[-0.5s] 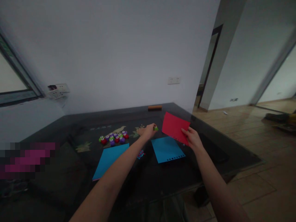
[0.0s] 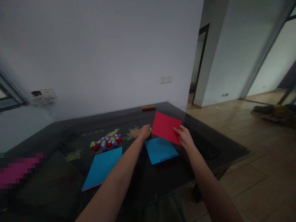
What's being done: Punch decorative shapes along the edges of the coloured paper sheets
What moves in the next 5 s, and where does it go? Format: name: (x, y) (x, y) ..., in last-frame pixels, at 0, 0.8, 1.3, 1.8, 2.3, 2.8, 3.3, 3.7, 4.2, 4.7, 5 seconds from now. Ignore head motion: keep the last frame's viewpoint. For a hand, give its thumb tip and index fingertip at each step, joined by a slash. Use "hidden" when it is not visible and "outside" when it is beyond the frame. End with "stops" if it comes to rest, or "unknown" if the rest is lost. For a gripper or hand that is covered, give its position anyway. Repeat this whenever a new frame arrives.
red paper sheet: (166, 128) (160, 137) (157, 144) (160, 146) stops
right hand: (172, 128)/(173, 124) (166, 133)/(166, 129) (162, 137)/(163, 134) (164, 139)/(165, 135) stops

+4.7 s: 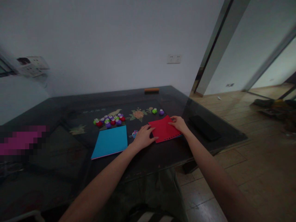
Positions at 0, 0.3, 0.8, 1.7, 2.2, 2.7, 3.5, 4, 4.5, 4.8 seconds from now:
left hand: (158, 138)/(155, 128) (158, 138)/(155, 128) (158, 138)/(155, 128) (156, 131)/(155, 125) (110, 124)/(112, 122) (105, 130)/(107, 127) (109, 138)/(109, 128) (109, 138)/(108, 129) (108, 136)/(108, 128) (105, 132)/(105, 129)
right hand: (169, 123)/(170, 119) (169, 123)/(170, 119) (170, 122)/(172, 117) (171, 121)/(171, 120) (168, 117)/(167, 115) (122, 124)/(124, 123) (119, 134)/(121, 127) (119, 134)/(121, 125) (120, 133)/(120, 125) (120, 129)/(121, 125)

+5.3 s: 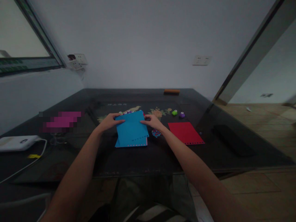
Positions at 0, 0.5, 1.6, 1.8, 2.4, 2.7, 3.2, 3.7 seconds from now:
blue paper sheet: (132, 126) (131, 120) (134, 112) stops
left hand: (125, 120)/(125, 118) (123, 114)/(122, 109) (133, 125)/(133, 125) (133, 125)/(133, 126) (133, 126)/(132, 127) (133, 126)/(132, 127) (132, 125)/(131, 126) (132, 124)/(130, 125)
right hand: (141, 122)/(142, 121) (141, 122)/(141, 122) (146, 114)/(145, 116) (146, 113)/(145, 116) (146, 112)/(148, 118) (146, 112)/(148, 117) (147, 112)/(152, 118) (147, 111)/(153, 118)

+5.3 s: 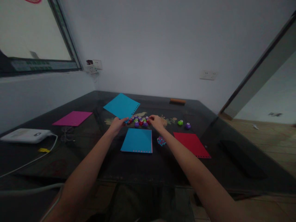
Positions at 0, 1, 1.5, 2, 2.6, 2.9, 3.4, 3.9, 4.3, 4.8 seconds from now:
blue paper sheet: (122, 106) (125, 106) (134, 110) (154, 114) (156, 116) (157, 116) (158, 116) (161, 118) stops
green frog paper punch: (145, 120) (144, 119) (153, 117) (169, 130) (168, 133) stops
left hand: (130, 118)/(129, 119) (132, 119)/(132, 119) (140, 123)/(140, 123) (160, 128)/(159, 128) (161, 133)/(160, 132) (161, 134)/(160, 134) (161, 134)/(160, 135) (161, 135)/(159, 139) stops
right hand: (148, 119)/(148, 120) (142, 119)/(142, 118) (153, 116)/(153, 116) (170, 133)/(169, 128) (169, 134)/(167, 131) (168, 134)/(167, 131) (168, 134)/(168, 132) (166, 136)/(167, 134) stops

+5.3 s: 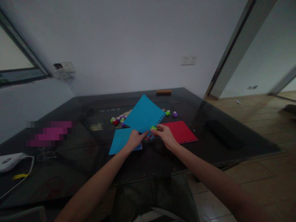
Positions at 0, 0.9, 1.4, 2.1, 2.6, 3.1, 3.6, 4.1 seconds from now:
blue paper sheet: (144, 114) (144, 114) (145, 114) (144, 115) (144, 116) (143, 115) (141, 114) (138, 113)
left hand: (149, 131)/(149, 135) (149, 132)/(150, 133) (149, 132)/(150, 134) (150, 133)/(150, 135) (149, 131)/(149, 129) (147, 131)/(147, 136) (146, 129)/(147, 131) (144, 128)/(144, 131)
right hand: (151, 130)/(154, 129) (151, 130)/(154, 130) (151, 130)/(154, 129) (151, 131)/(153, 129) (151, 131)/(152, 129) (150, 132)/(152, 128) (151, 131)/(151, 127) (155, 124)/(152, 127)

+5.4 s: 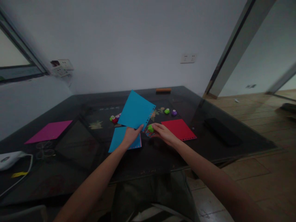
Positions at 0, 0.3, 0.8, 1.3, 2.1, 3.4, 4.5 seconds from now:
blue paper sheet: (136, 111) (135, 110) (137, 111) (138, 112) (141, 113) (150, 117) (160, 117)
green frog paper punch: (150, 128) (152, 128) (154, 125) (167, 109) (167, 115) hidden hidden
left hand: (142, 125)/(143, 130) (142, 125)/(142, 126) (142, 125)/(142, 129) (143, 126)/(143, 127) (144, 127)/(143, 130) (141, 124)/(140, 124) (149, 122)/(150, 121)
right hand: (152, 126)/(149, 128) (152, 127)/(149, 124) (152, 130)/(151, 123) (165, 111)/(166, 110) (167, 117)/(167, 113) (160, 115)/(162, 113) (170, 115)/(172, 113)

